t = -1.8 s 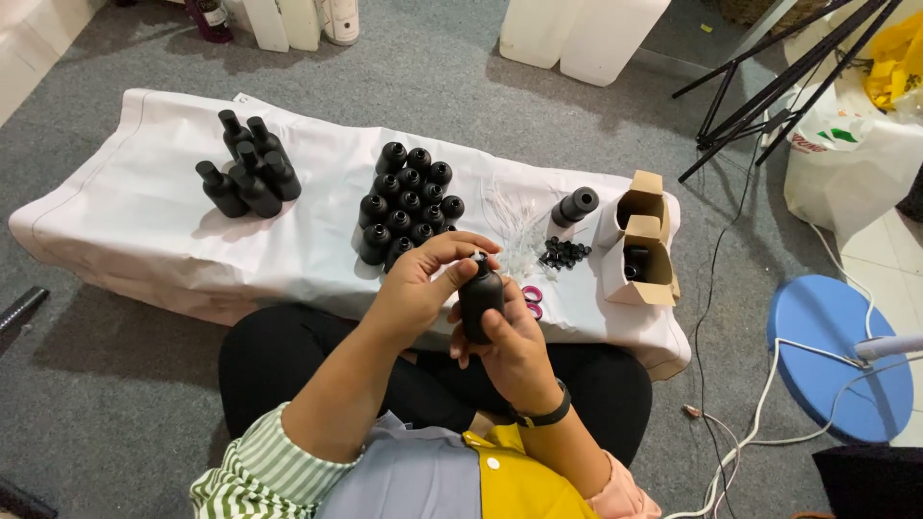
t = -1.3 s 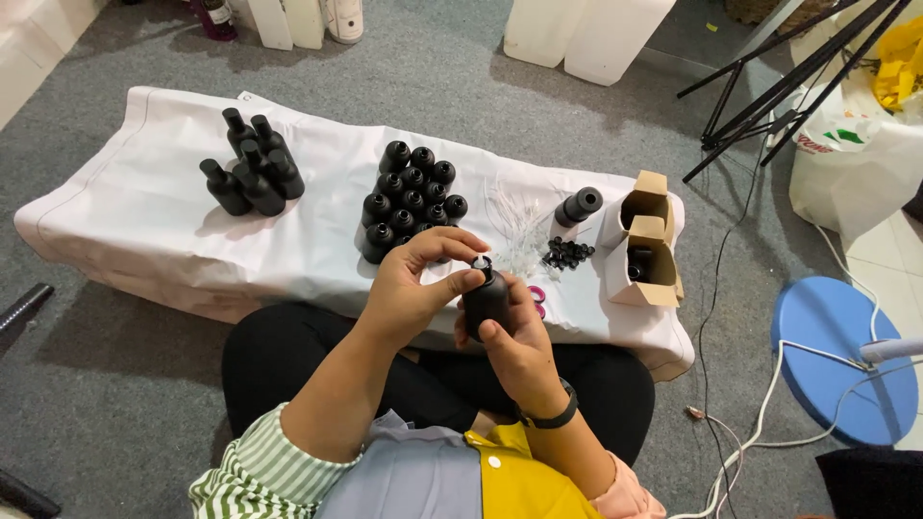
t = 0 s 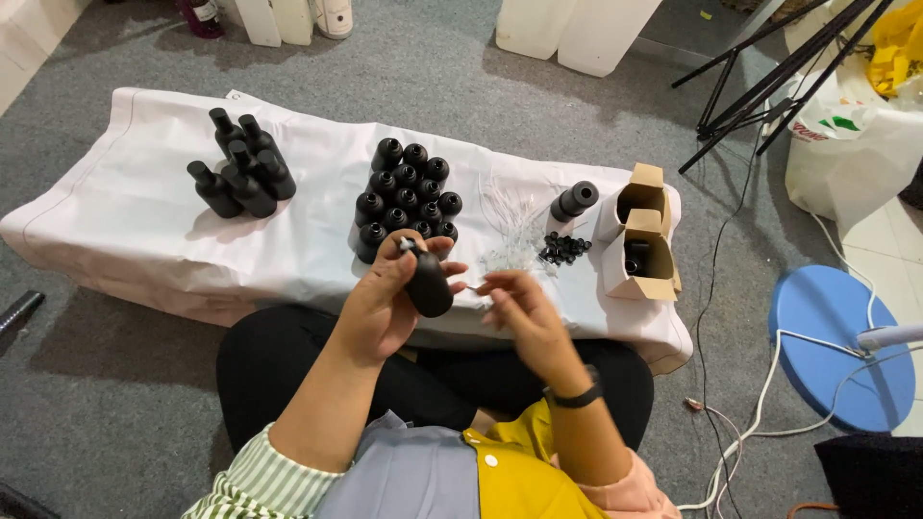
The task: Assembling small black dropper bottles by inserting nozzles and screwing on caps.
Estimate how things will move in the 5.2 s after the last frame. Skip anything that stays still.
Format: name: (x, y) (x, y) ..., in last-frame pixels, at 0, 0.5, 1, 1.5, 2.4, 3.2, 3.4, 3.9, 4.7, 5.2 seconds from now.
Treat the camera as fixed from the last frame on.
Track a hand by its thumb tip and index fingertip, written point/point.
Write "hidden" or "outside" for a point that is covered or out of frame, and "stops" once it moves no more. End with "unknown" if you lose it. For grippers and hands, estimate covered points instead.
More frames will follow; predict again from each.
matte black bottle: (425, 281) (437, 275) (422, 278) (420, 285) (417, 283) (446, 298) (446, 298) (446, 302) (447, 312) (444, 313)
small black nozzle: hidden hidden hidden hidden (560, 244) (500, 269) (501, 273) (492, 274) (483, 272) (473, 270)
left hand: (406, 251)/(418, 246) (430, 284)/(435, 230) (426, 289)/(424, 238) (425, 292)/(425, 246) (421, 282)/(426, 247) (456, 318)/(468, 271) (454, 315)/(470, 273) (453, 316)/(470, 278) (438, 287)/(465, 284) (428, 284)/(454, 291)
right hand: (499, 292)/(489, 277) (610, 250)/(610, 245) (598, 255)/(597, 247) (555, 255)/(547, 234) (564, 247)/(566, 236) (512, 271)/(508, 255) (515, 271)/(509, 259) (508, 275)/(501, 263) (495, 271)/(494, 262) (478, 277)/(488, 271)

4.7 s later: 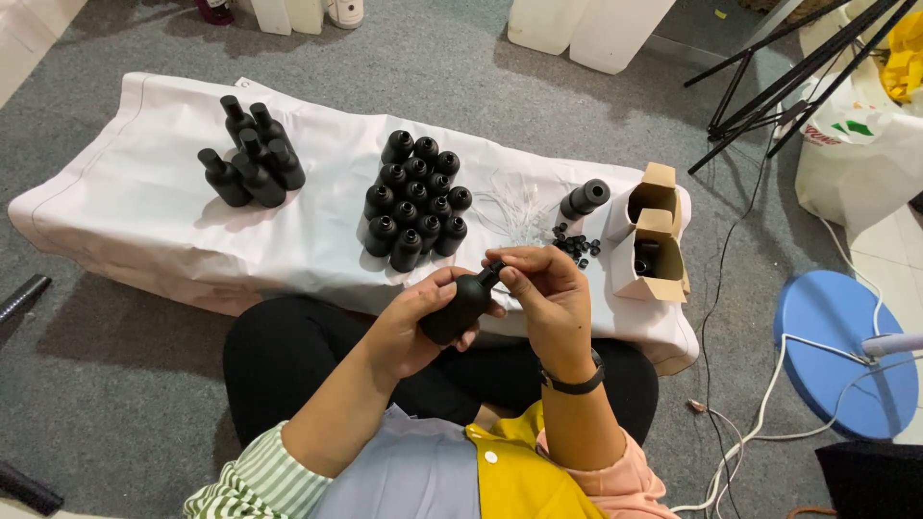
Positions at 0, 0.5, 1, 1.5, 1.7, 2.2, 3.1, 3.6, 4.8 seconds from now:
matte black bottle: (457, 307) (453, 309) (448, 314) (447, 308) (444, 296) (436, 289) (391, 286) (446, 270) (482, 296)
small black nozzle: (495, 268) (485, 266) (481, 266) (482, 265) (478, 253) (457, 241) (394, 233) (456, 228) (500, 248)
left hand: (449, 282)/(475, 280) (438, 279)/(464, 287) (431, 280)/(464, 297) (433, 272)/(460, 299) (433, 259)/(467, 274) (422, 254)/(463, 269) (353, 265)/(408, 248) (451, 280)/(439, 244) (465, 248)/(474, 230)
right hand: (506, 268)/(506, 258) (489, 273)/(500, 268) (489, 270)/(491, 275) (488, 265)/(498, 273) (476, 274)/(488, 258) (409, 330)/(464, 234) (368, 335)/(394, 220) (455, 292)/(452, 253) (508, 297)/(474, 265)

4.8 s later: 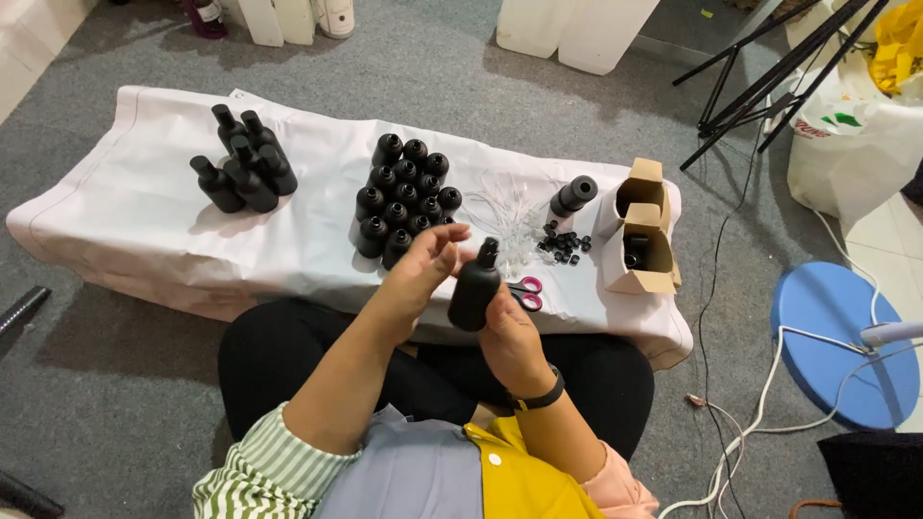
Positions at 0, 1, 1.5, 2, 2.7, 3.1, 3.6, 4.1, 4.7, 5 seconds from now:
matte black bottle: (475, 291) (475, 292) (462, 288) (467, 299) (462, 289) (463, 291) (463, 290) (463, 306) (455, 274) (468, 270)
small black nozzle: (490, 244) (496, 253) (493, 252) (499, 257) (497, 252) (505, 264) (502, 260) (494, 264) (480, 236) (505, 239)
left hand: (455, 244)/(465, 227) (480, 306)/(466, 294) (486, 310)/(464, 277) (455, 279)/(475, 282) (467, 293)/(454, 276) (482, 313)/(456, 279) (467, 292)/(464, 275) (456, 280)/(486, 318) (479, 292)/(449, 266) (489, 288)/(464, 251)
right hand: (500, 292)/(466, 261) (500, 270)/(491, 263) (503, 260)/(489, 242) (511, 261)/(493, 247) (512, 260)/(490, 231) (516, 261)/(495, 251) (516, 261)/(500, 232) (507, 270)/(487, 253) (490, 286)/(484, 234) (479, 294)/(494, 246)

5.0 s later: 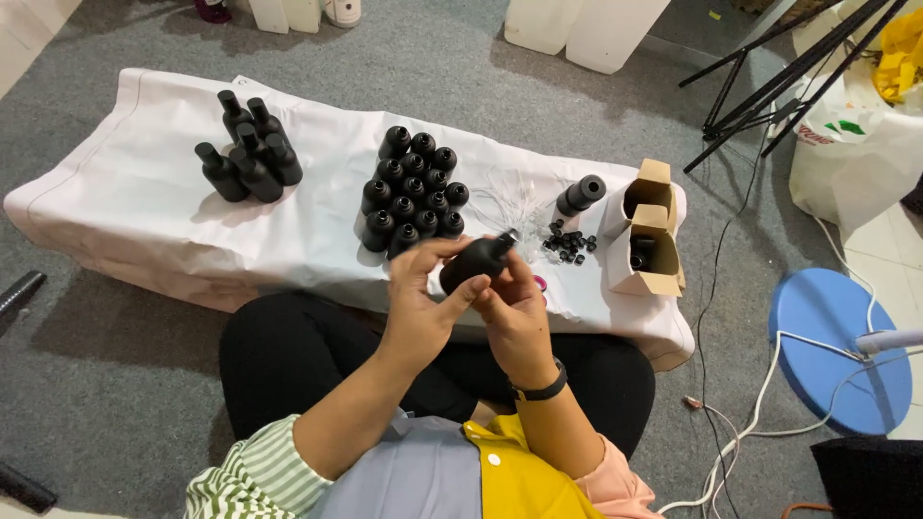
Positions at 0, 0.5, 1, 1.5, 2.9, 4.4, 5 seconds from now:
matte black bottle: (473, 267) (481, 285) (477, 293) (483, 291) (482, 297) (426, 267) (400, 251)
small black nozzle: (511, 236) (478, 247) (478, 248) (480, 245) (482, 244) (415, 236) (405, 206)
left hand: (494, 286)/(470, 248) (487, 258)/(478, 234) (474, 240)/(483, 235) (481, 239)/(486, 232) (479, 243)/(482, 241) (424, 251)/(428, 234) (393, 250)/(395, 234)
right hand: (483, 292)/(499, 244) (449, 301)/(494, 264) (465, 307)/(480, 269) (468, 303)/(491, 268) (518, 285)/(461, 281) (498, 283)/(503, 280) (627, 263)/(631, 234)

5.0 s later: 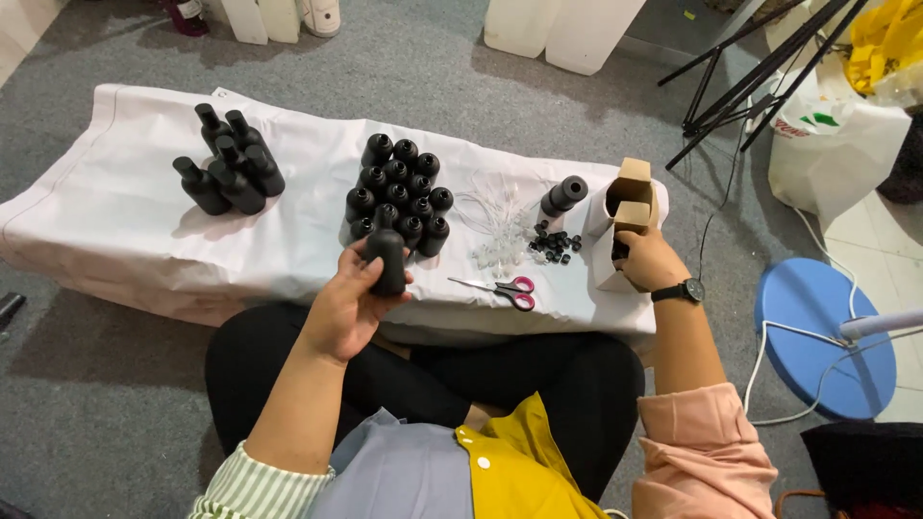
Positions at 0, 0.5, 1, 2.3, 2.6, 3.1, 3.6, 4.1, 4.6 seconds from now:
matte black bottle: (384, 259) (392, 259) (395, 262) (424, 256) (422, 262) (418, 269) (427, 276) stops
small black nozzle: (387, 215) (435, 246) (438, 243) (463, 224) (463, 231) (472, 252) hidden hidden hidden
black cylindrical cap: hidden hidden (628, 240) (548, 236) (520, 248) (494, 253) (482, 264) (482, 268) (481, 273)
left hand: (376, 259)/(378, 242) (415, 274)/(388, 244) (424, 279)/(397, 242) (430, 270)/(419, 239) (422, 267)/(420, 244) (425, 282)/(420, 245) (432, 293)/(429, 252) (429, 290)/(432, 264) (431, 282)/(431, 267)
right hand: (613, 263)/(616, 234) (612, 259)/(617, 247) (626, 256)/(624, 243) (568, 234)/(555, 218) (541, 243)/(517, 229) (500, 262)/(503, 241) (490, 270)/(491, 254) (494, 268)/(487, 255) (486, 274)/(488, 263)

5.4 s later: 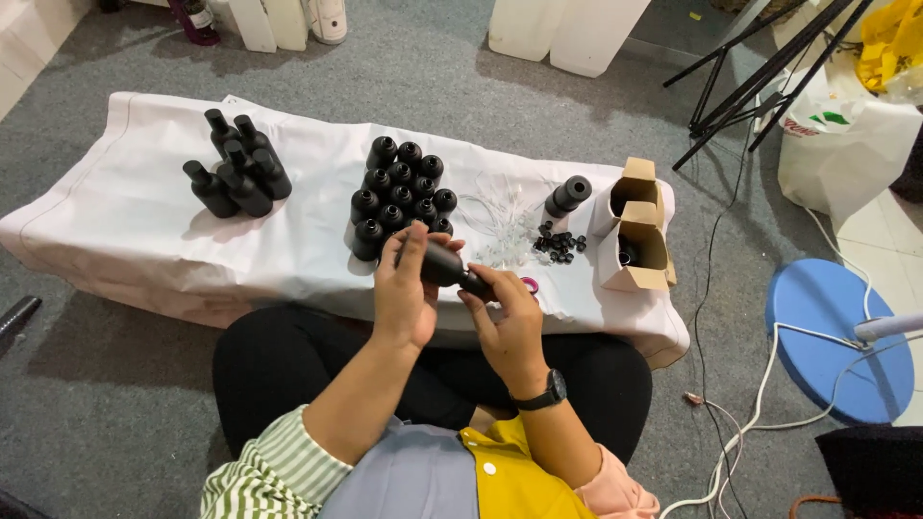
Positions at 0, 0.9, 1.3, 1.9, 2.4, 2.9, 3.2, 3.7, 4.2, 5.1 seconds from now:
matte black bottle: (434, 264) (423, 288) (427, 287) (450, 268) (474, 295) (475, 282) (474, 282) (472, 284) (467, 282) (465, 322)
black cylindrical cap: (479, 287) (465, 308) (466, 308) (487, 290) (512, 264) (511, 249) (508, 250) (503, 252) (494, 253) (485, 275)
left hand: (414, 227)/(420, 232) (400, 255)/(408, 257) (403, 254)/(411, 256) (433, 235)/(445, 239) (465, 284)/(473, 315) (464, 260)/(473, 301) (463, 263)/(471, 302) (473, 275)/(477, 302) (482, 293)/(471, 304) (435, 316)/(458, 341)
right hand: (462, 287)/(470, 262) (452, 314)/(452, 286) (455, 310)/(448, 288) (482, 286)/(463, 289) (532, 265)/(502, 242) (537, 240)/(522, 228) (534, 239)/(518, 232) (530, 241)/(515, 237) (512, 243)/(499, 233) (506, 268)/(472, 249)

